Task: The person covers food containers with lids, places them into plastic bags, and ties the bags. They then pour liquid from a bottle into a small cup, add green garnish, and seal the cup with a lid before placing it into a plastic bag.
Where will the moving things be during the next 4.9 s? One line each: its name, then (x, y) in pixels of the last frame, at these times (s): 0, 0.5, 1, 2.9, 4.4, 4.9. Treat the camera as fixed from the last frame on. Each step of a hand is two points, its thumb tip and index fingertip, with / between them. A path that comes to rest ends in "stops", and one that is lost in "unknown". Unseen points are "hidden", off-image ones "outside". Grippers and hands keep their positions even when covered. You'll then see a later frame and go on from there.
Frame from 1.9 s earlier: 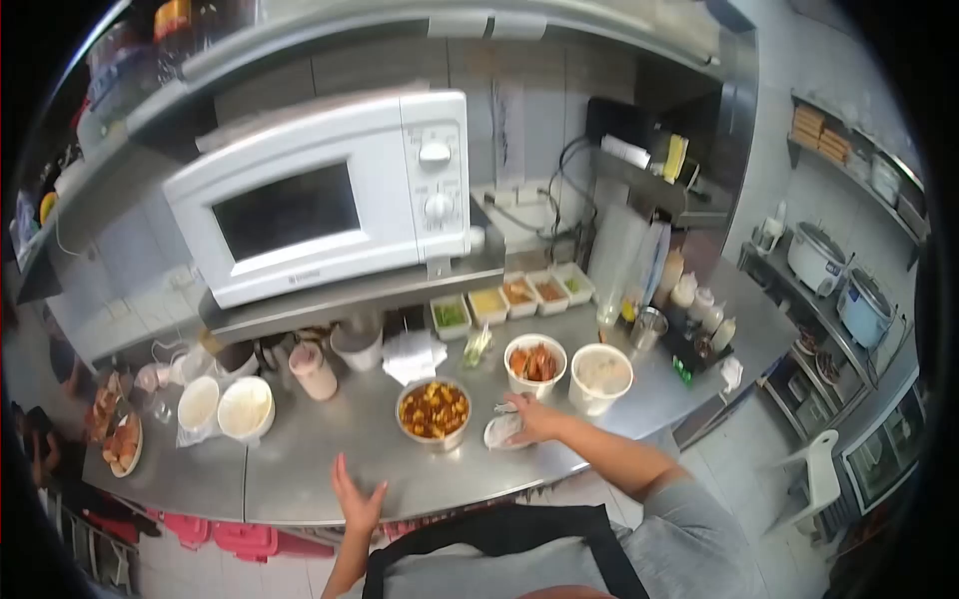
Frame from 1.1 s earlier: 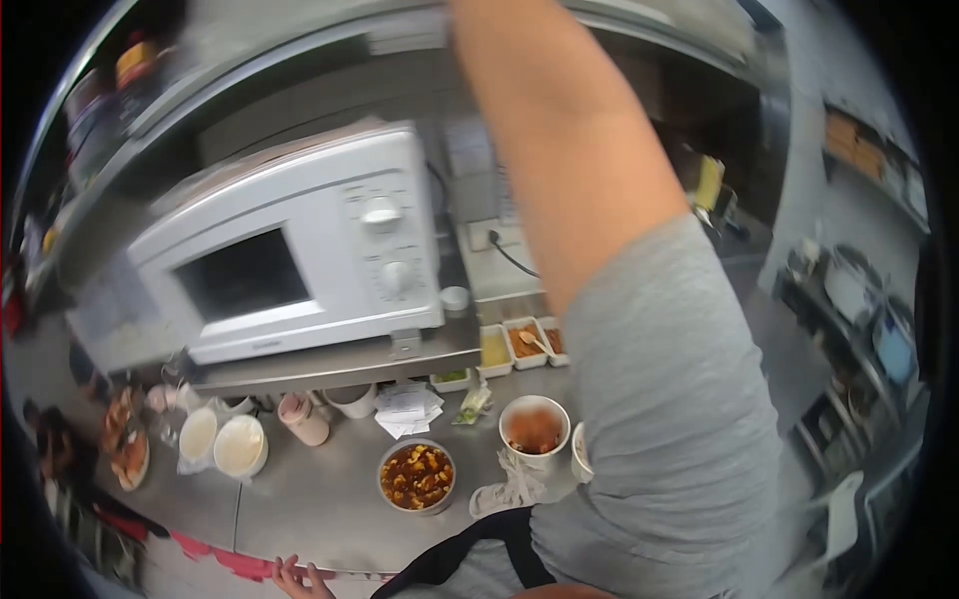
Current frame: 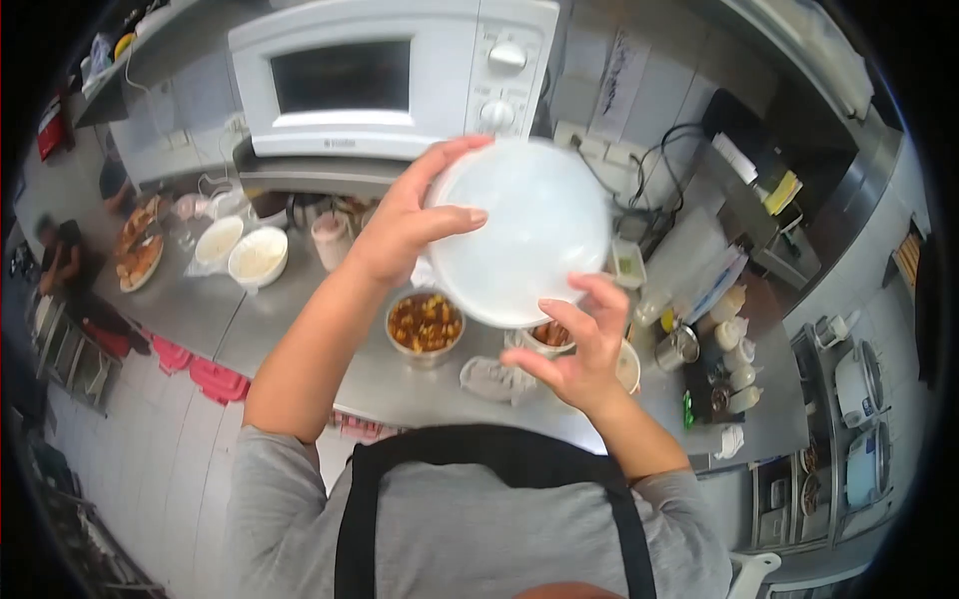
clear round container of tofu in brown sauce: (424, 325) (424, 325) (424, 325) (424, 325) (426, 331) (469, 396)
clear round plastic lid: hidden hidden hidden (440, 336) (428, 327) (473, 394)
stack of translucent round lids: (517, 232) (496, 401) (528, 404) hidden hidden hidden
left hand: (481, 221)/(489, 145) (502, 337)/(512, 353) (544, 352)/(548, 359) (472, 94)/(469, 54) (398, 302)/(405, 292) (437, 386)/(436, 371)
right hand: (521, 336)/(545, 307) (513, 373)/(522, 345) (551, 383)/(566, 353) (467, 303)/(463, 292) (579, 402)/(586, 403) (594, 398)/(588, 392)

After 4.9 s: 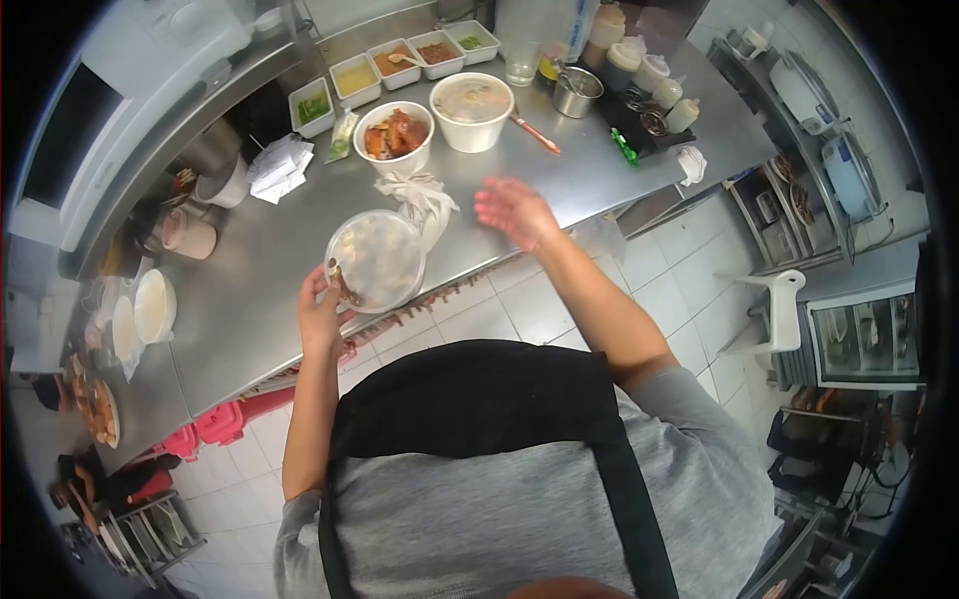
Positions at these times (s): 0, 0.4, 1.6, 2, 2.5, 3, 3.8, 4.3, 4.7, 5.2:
clear round container of tofu in brown sauce: (375, 264) (502, 210) (550, 166) (550, 166) (550, 166) (550, 166) (550, 166) (583, 149) (582, 155) (653, 103)
clear round plastic lid: (375, 259) (495, 204) (549, 159) (549, 159) (549, 159) (549, 159) (549, 159) (581, 147) (579, 152) (650, 102)
strip of clear tape: hidden hidden hidden (742, 175) (693, 160) (588, 141) (539, 148) hidden hidden hidden
left hand: (336, 278)/(328, 265) (464, 226)/(448, 214) (735, 148)/(731, 151) (694, 121)/(687, 129) (728, 124)/(723, 122) (530, 186)/(498, 209) (510, 184)/(493, 179) (542, 163)/(528, 144) (540, 175)/(507, 163) outside
right hand: (501, 181)/(493, 179) (622, 245)/(620, 242) (708, 111)/(707, 93) (766, 200)/(766, 181) (732, 202)/(724, 193) (625, 109)/(613, 85) (580, 123)/(577, 125) (596, 107)/(573, 122) (570, 111)/(553, 109) outside

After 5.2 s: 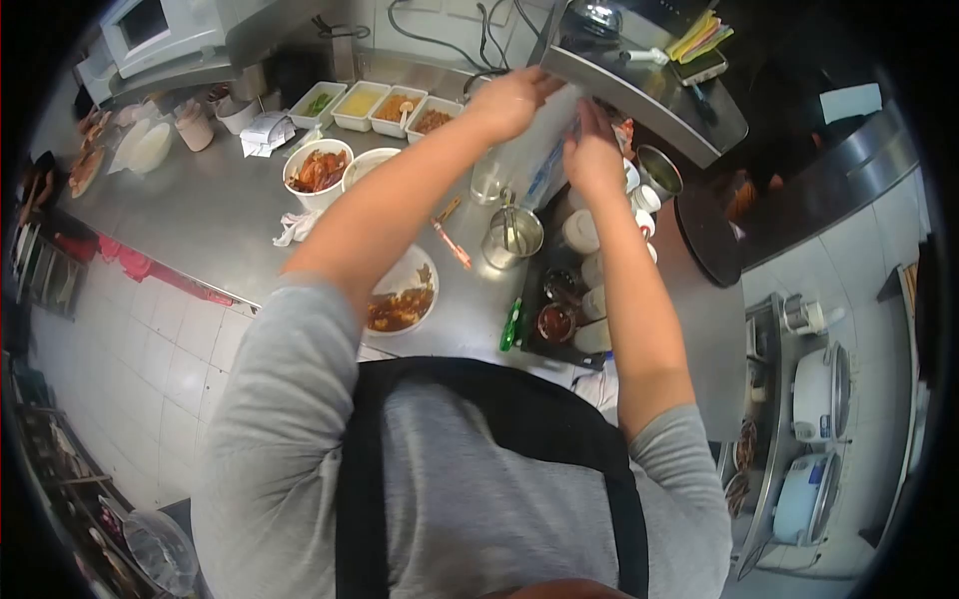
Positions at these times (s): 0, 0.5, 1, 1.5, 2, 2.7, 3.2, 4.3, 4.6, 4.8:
clear plastic bag: hidden hidden hidden (537, 30) (375, 111) (300, 285) (268, 279) (252, 308) (250, 297) (268, 286)
left hand: (539, 103)/(557, 84) (565, 74)/(564, 62) (568, 87)/(565, 70) outside (245, 50)/(268, 33) (267, 298)/(257, 280) (235, 302)/(220, 279) (222, 349)/(197, 304) (229, 336)/(195, 291) (247, 324)/(214, 275)
right hand: (569, 134)/(584, 99) (561, 137)/(584, 102) (559, 135)/(584, 100) (558, 138)/(584, 101) (464, 142)/(500, 95) (331, 249)/(328, 237) (298, 251)/(289, 209) (346, 242)/(344, 213) (425, 304)/(459, 289) (430, 329)/(454, 324)

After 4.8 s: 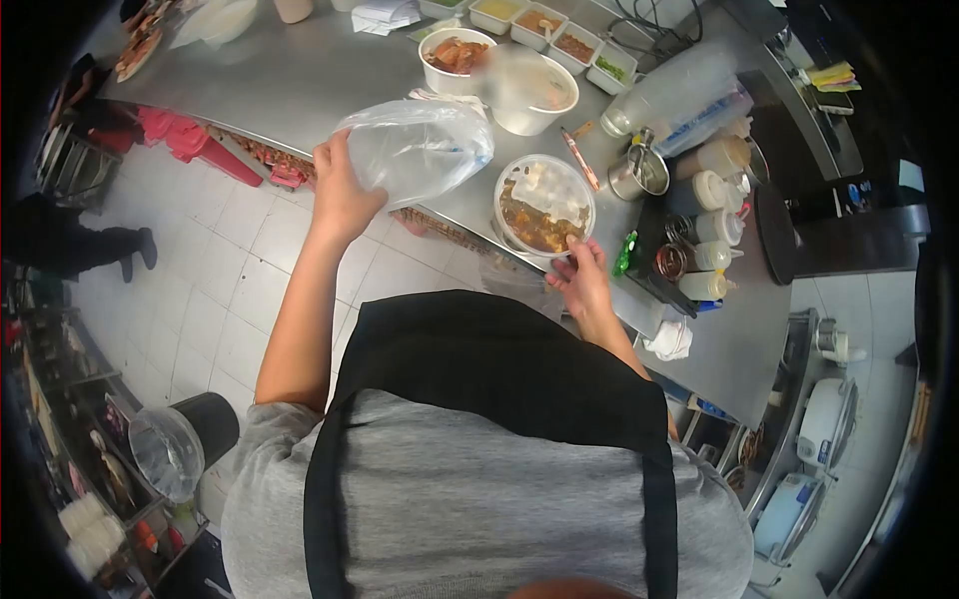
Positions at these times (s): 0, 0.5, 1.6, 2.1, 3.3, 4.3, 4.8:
clear round container of tofu in brown sauce: (544, 208) (557, 257) (556, 193) (564, 198) stops
clear round plastic lid: (545, 204) (558, 254) (558, 189) (567, 190) stops
clear plastic bag: (415, 150) (519, 157) (538, 201) (557, 207) (605, 162) (610, 178) (610, 178)
red-handled scissors: hidden hidden hidden hidden hidden (824, 252) (753, 217)
left hand: (375, 188)/(345, 126) (472, 173)/(474, 117) (494, 238)/(503, 223) (539, 185)/(533, 184) (552, 98)/(544, 79) (729, 123)/(743, 105) (737, 231)/(739, 227)
right hand: (571, 237)/(582, 239) (574, 297)/(568, 275) (574, 232)/(559, 235) (605, 242)/(611, 236) (710, 181)/(714, 173) (820, 264)/(825, 251) (715, 276)/(733, 261)

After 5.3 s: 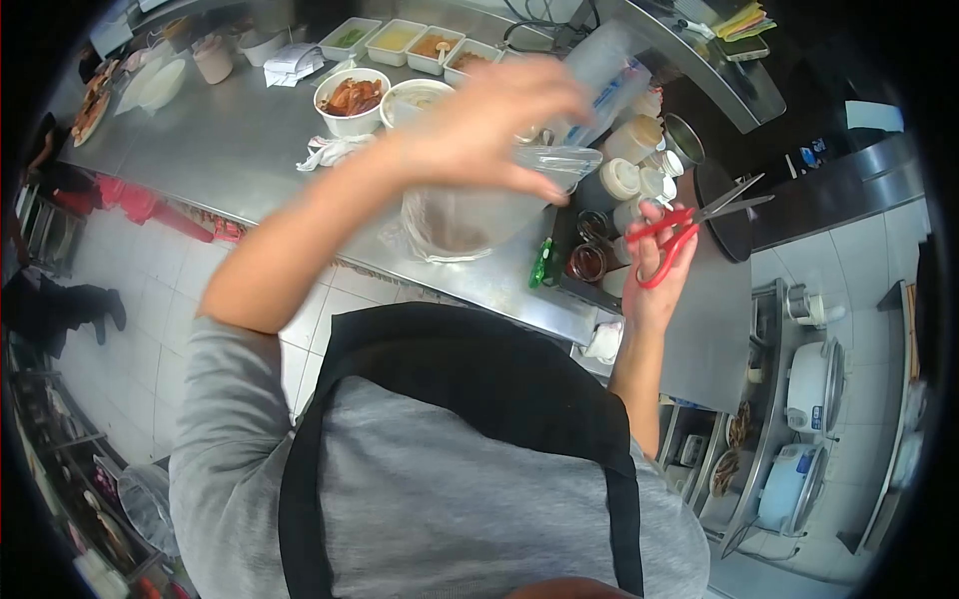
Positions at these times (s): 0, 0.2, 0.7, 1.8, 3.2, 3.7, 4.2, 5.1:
clear plastic bag: (472, 207) (471, 191) (469, 175) (480, 188) (476, 198) (544, 187) (469, 174) (466, 174)
red-handled scissors: (689, 220) (635, 161) (644, 159) (525, 102) (659, 166) (694, 235) hidden hidden
left hand: (549, 187)/(578, 124) (396, 181)/(417, 145) (423, 108)/(417, 86) (472, 123)/(476, 123) (455, 124)/(460, 107) (540, 108)/(566, 70) (400, 171)/(327, 96) (459, 182)/(451, 154)
right hand: (634, 233)/(672, 207) (575, 182)/(623, 151) (587, 162)/(630, 147) (577, 92)/(546, 73) (706, 206)/(688, 154) (697, 233)/(698, 228) (619, 176)/(642, 117) (486, 175)/(492, 148)

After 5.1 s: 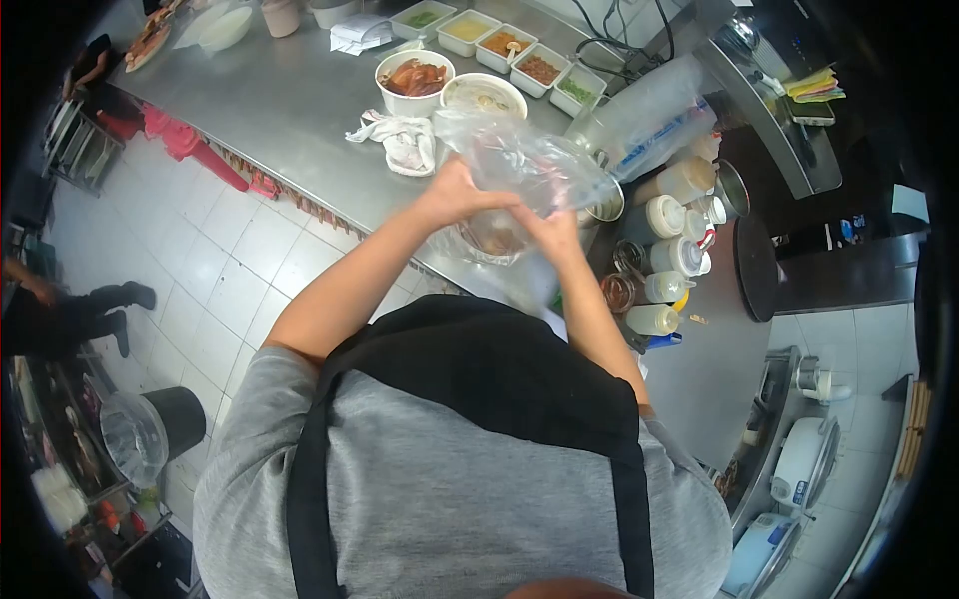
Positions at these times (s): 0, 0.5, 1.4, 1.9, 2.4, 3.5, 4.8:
clear plastic bag: (517, 180) (492, 180) (514, 190) (487, 216) (491, 216) (495, 205) (475, 220)
left hand: (509, 186)/(505, 157) (507, 152)/(507, 149) (514, 217)/(506, 130) (484, 193)/(506, 150) (505, 167)/(513, 149) (500, 155)/(480, 173) (476, 205)/(463, 178)
right hand: (535, 185)/(547, 159) (505, 186)/(510, 171) (540, 158)/(531, 139) (505, 209)/(497, 189) (513, 172)/(515, 166) (549, 140)/(544, 158) (483, 209)/(489, 211)

